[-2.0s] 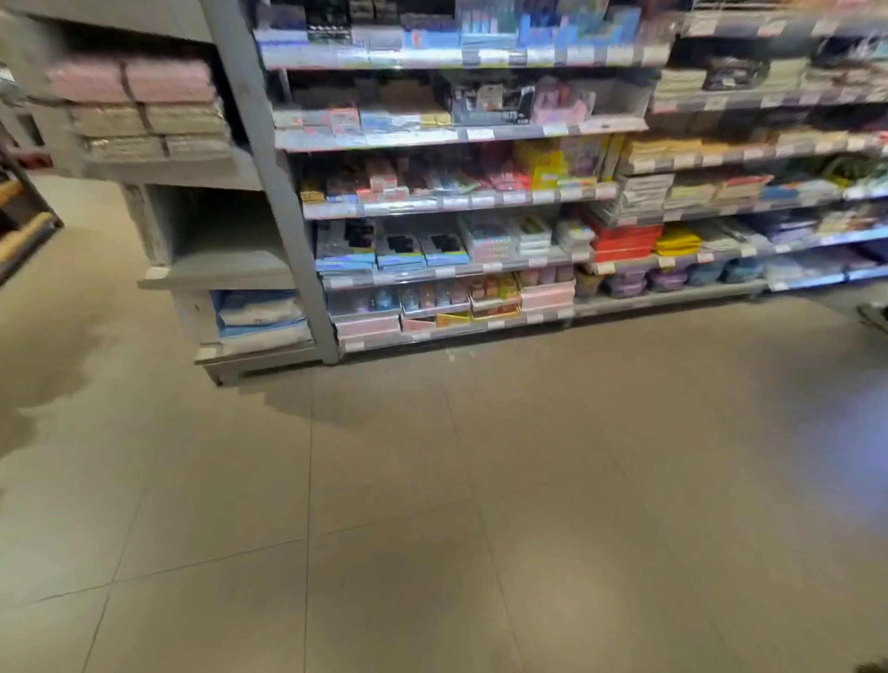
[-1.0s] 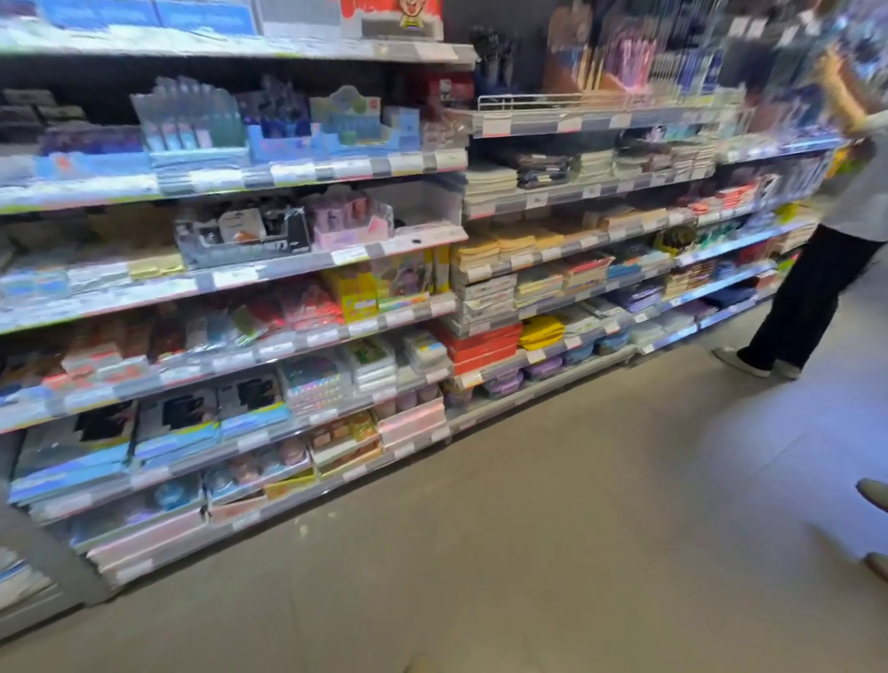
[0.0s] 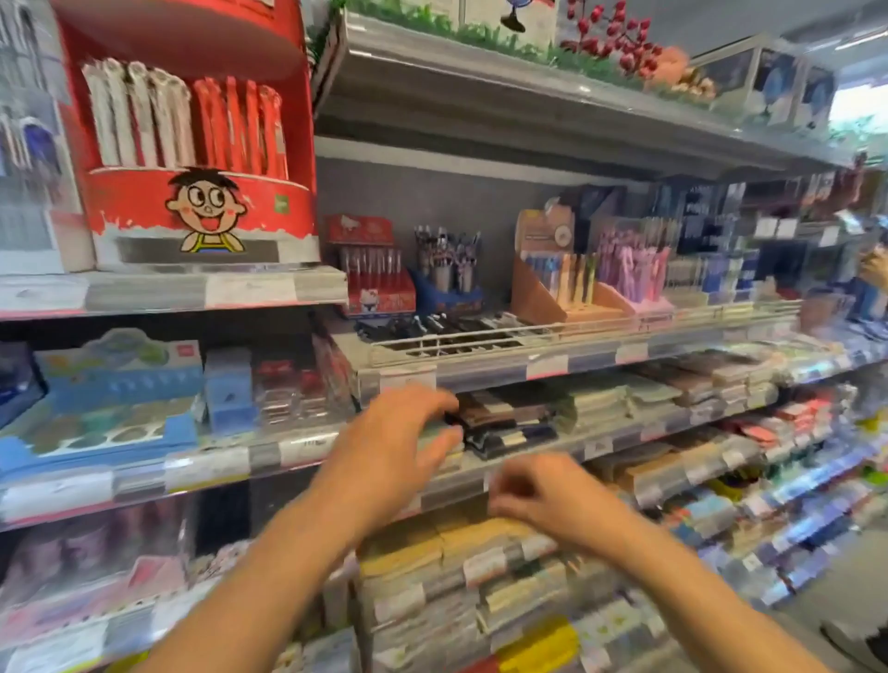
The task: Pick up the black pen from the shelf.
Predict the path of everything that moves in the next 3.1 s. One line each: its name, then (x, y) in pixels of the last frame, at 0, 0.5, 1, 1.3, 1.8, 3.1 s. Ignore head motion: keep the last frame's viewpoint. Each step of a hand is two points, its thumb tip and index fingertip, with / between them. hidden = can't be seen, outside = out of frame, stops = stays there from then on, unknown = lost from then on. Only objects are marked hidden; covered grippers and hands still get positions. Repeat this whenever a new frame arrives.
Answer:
bunch of black pens: (411, 330) (411, 330) (411, 330) (411, 330) (429, 346) (431, 358)
bunch of black pens: (451, 330) (451, 330) (451, 330) (451, 330) (469, 336) (459, 335)

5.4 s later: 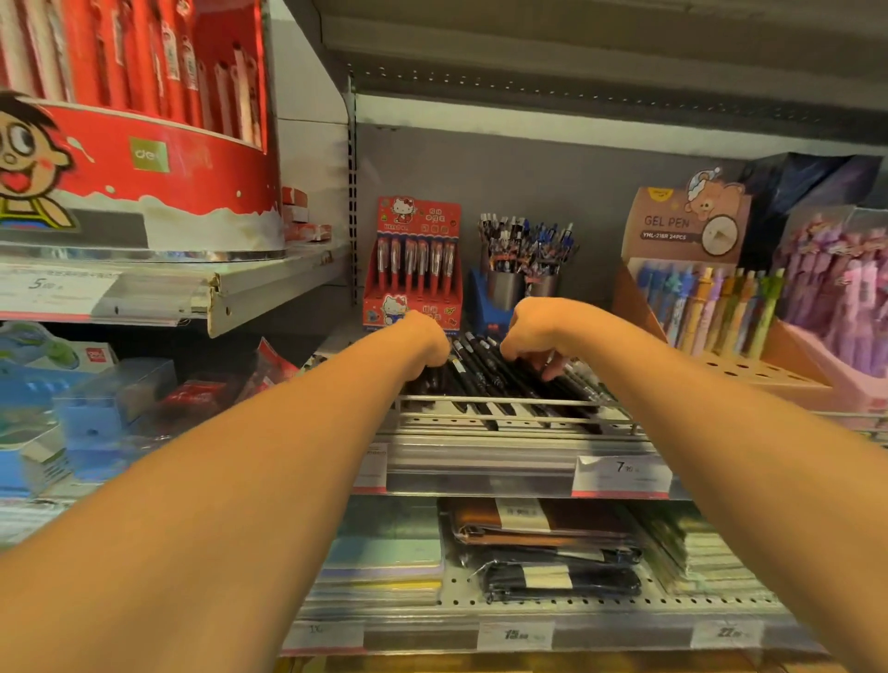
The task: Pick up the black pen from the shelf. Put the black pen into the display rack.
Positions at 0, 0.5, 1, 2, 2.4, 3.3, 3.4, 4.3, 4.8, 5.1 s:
bunch of black pens: hidden (451, 379) (455, 371) (477, 318) (477, 297) (495, 273) (496, 273) hidden hidden hidden
bunch of black pens: (502, 368) (502, 369) (503, 371) (529, 245) (521, 250) (543, 234) (531, 243) outside hidden hidden
right hand: (512, 356)/(517, 353) (477, 363)/(499, 345) (502, 354)/(499, 360) (508, 228)/(513, 237) (496, 243)/(493, 248) (527, 206)/(515, 238) (519, 221)/(505, 250) unknown

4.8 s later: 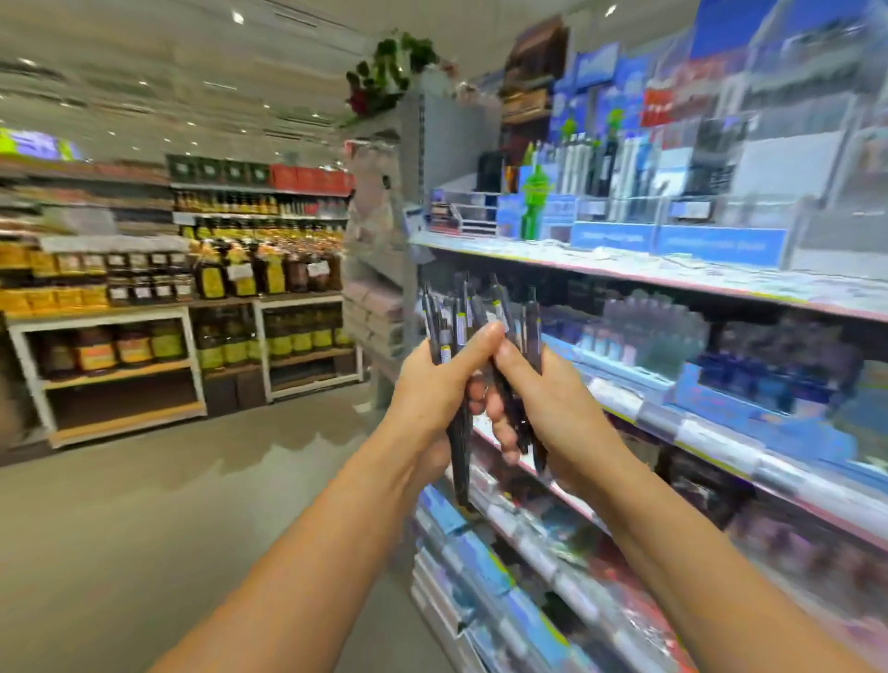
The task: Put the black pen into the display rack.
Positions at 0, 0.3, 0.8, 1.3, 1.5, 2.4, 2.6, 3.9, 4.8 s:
bunch of black pens: (452, 375) (399, 326) (401, 249) (428, 224) (439, 205) (436, 169) (436, 170) (439, 163) (438, 163)
bunch of black pens: (519, 372) (445, 330) (427, 254) (432, 223) (431, 207) hidden hidden hidden hidden
left hand: (502, 327)/(488, 369) (432, 284)/(436, 300) (422, 229)/(419, 233) (440, 205)/(439, 208) (445, 185)/(447, 194) (444, 152)/(444, 157) (444, 153)/(445, 155) (449, 146)/(446, 149) (447, 146)/(444, 148)
right hand: (494, 335)/(481, 383) (426, 300)/(422, 341) (414, 248)/(411, 272) (425, 217)/(427, 232) (420, 205)/(425, 219) (467, 148)/(472, 150) (472, 152)/(481, 148) (481, 148)/(483, 150) (473, 176)/(475, 177)

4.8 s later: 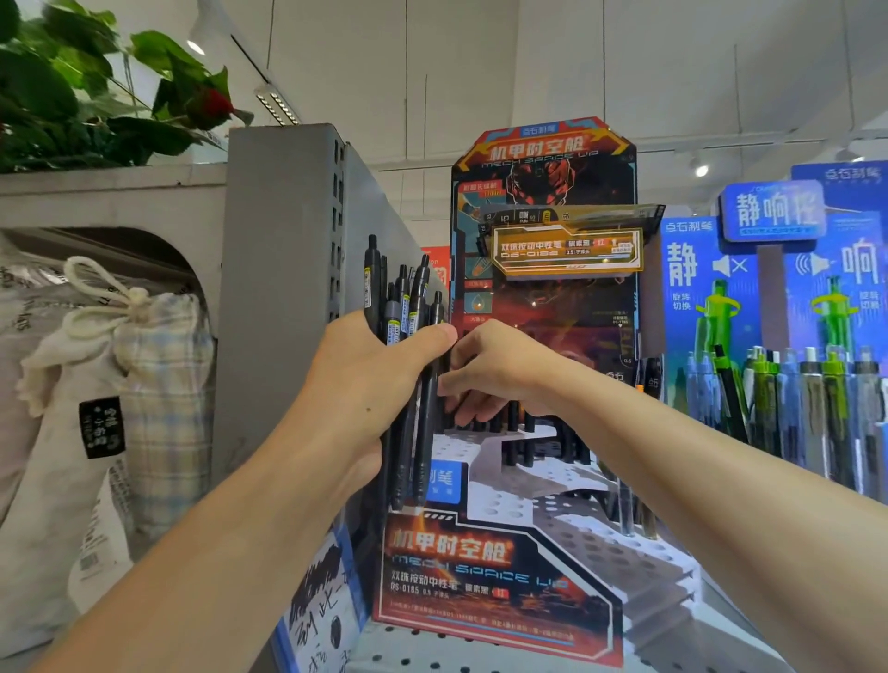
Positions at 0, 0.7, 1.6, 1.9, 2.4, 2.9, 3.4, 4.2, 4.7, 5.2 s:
bunch of black pens: (409, 368) (415, 360) (414, 354) (409, 350) (410, 354) (429, 356) (433, 351) (419, 356) (421, 350) (425, 345)
black pen: hidden (444, 367) (469, 359) (467, 361) (462, 383) hidden hidden hidden hidden hidden
black pen: hidden hidden hidden hidden hidden hidden hidden (497, 354) (488, 354) (477, 383)
left hand: (452, 318)/(444, 325) (460, 299)/(445, 301) (448, 289)/(431, 307) (439, 284)/(425, 308) (436, 283)/(430, 302) (467, 297)/(473, 310) (469, 287)/(461, 287) (445, 298)/(459, 321) (447, 298)/(466, 320) (460, 293)/(472, 307)
right hand: (440, 390)/(453, 393) (454, 354)/(437, 333) (455, 356)/(478, 350) (453, 368)/(478, 362) (449, 387)/(472, 400) (459, 292)/(456, 323) (469, 297)/(452, 325) (494, 339)/(502, 330) (482, 357)/(489, 348) (469, 392)/(486, 390)

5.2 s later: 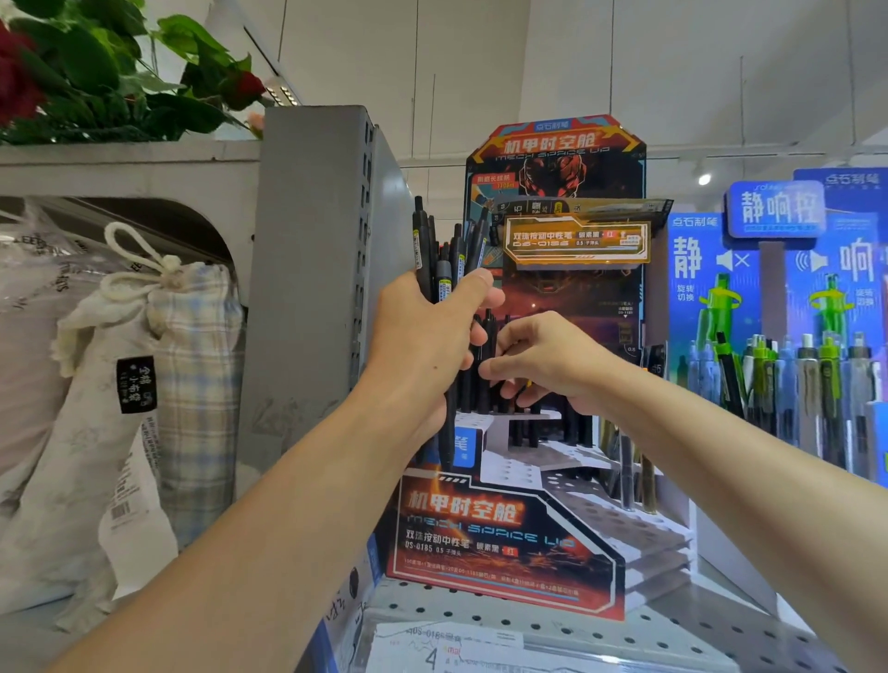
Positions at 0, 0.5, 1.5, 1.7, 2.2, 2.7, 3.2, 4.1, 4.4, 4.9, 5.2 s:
bunch of black pens: (443, 319) (445, 312) (431, 322) (423, 323) (412, 306) (407, 317) (411, 322) (412, 329) (402, 311) (420, 293) (406, 280)
black pen: hidden hidden (464, 273) (491, 266) (462, 325) (461, 333) (454, 361) hidden hidden hidden hidden
black pen: hidden hidden hidden hidden hidden hidden hidden hidden hidden (457, 333) (500, 328)
left hand: (478, 270)/(489, 285) (478, 266)/(487, 277) (455, 242)/(461, 268) (448, 262)/(463, 284) (440, 254)/(443, 262) (435, 266)/(439, 276) (439, 268)/(437, 287) (439, 275)/(456, 290) (430, 252)/(457, 261) (431, 232)/(453, 253) (433, 232)/(439, 265)
right hand: (479, 372)/(495, 371) (478, 371)/(496, 371) (462, 280)/(458, 293) (492, 257)/(490, 260) (458, 329)/(464, 305) (449, 343)/(465, 336) (430, 381)/(452, 382) (457, 332)/(461, 339) (441, 352)/(427, 354) (457, 331)/(450, 355) (497, 320)/(497, 309)

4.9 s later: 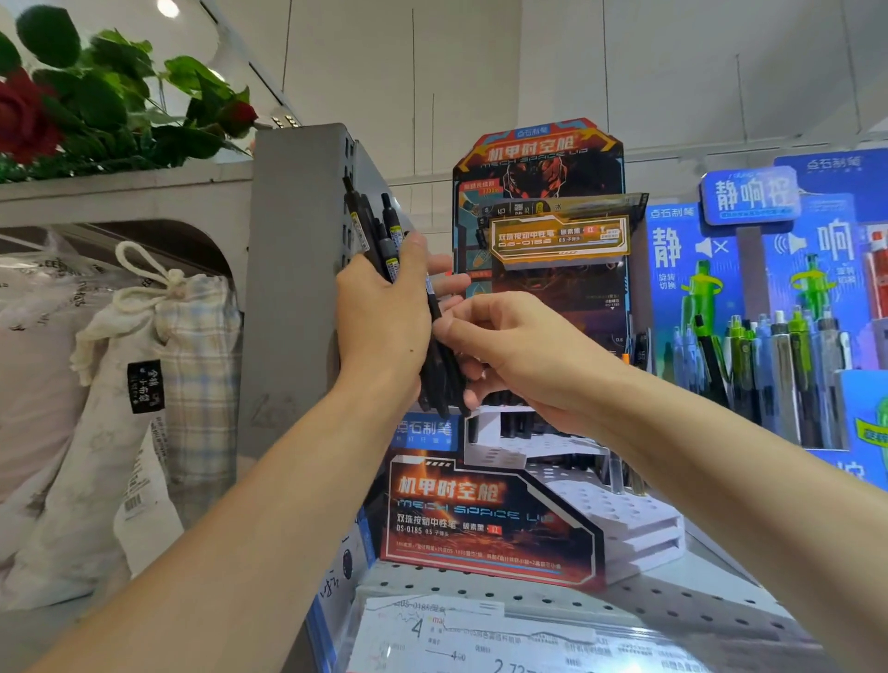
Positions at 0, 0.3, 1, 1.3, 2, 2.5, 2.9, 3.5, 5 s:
bunch of black pens: (402, 291) (388, 279) (395, 288) (399, 291) (399, 293) (402, 293) (404, 288) (420, 297) (396, 265)
black pen: (437, 326) (483, 322) (458, 328) (455, 333) (459, 341) (449, 350) (450, 350) stops
black pen: hidden hidden hidden hidden hidden hidden hidden (433, 324) (474, 336)
left hand: (408, 234)/(431, 252) (410, 234)/(417, 263) (422, 242)/(421, 270) (423, 247)/(426, 279) (426, 245)/(429, 273) (434, 240)/(430, 267) (435, 230)/(434, 262) (449, 226)/(440, 253) (411, 218)/(438, 254)
right hand: (437, 324)/(432, 348) (479, 314)/(480, 305) (458, 339)/(465, 327) (458, 340)/(466, 328) (459, 352)/(463, 342) (447, 339)/(462, 347) (447, 339)/(454, 349) (433, 295)/(431, 305) (475, 345)/(475, 342)

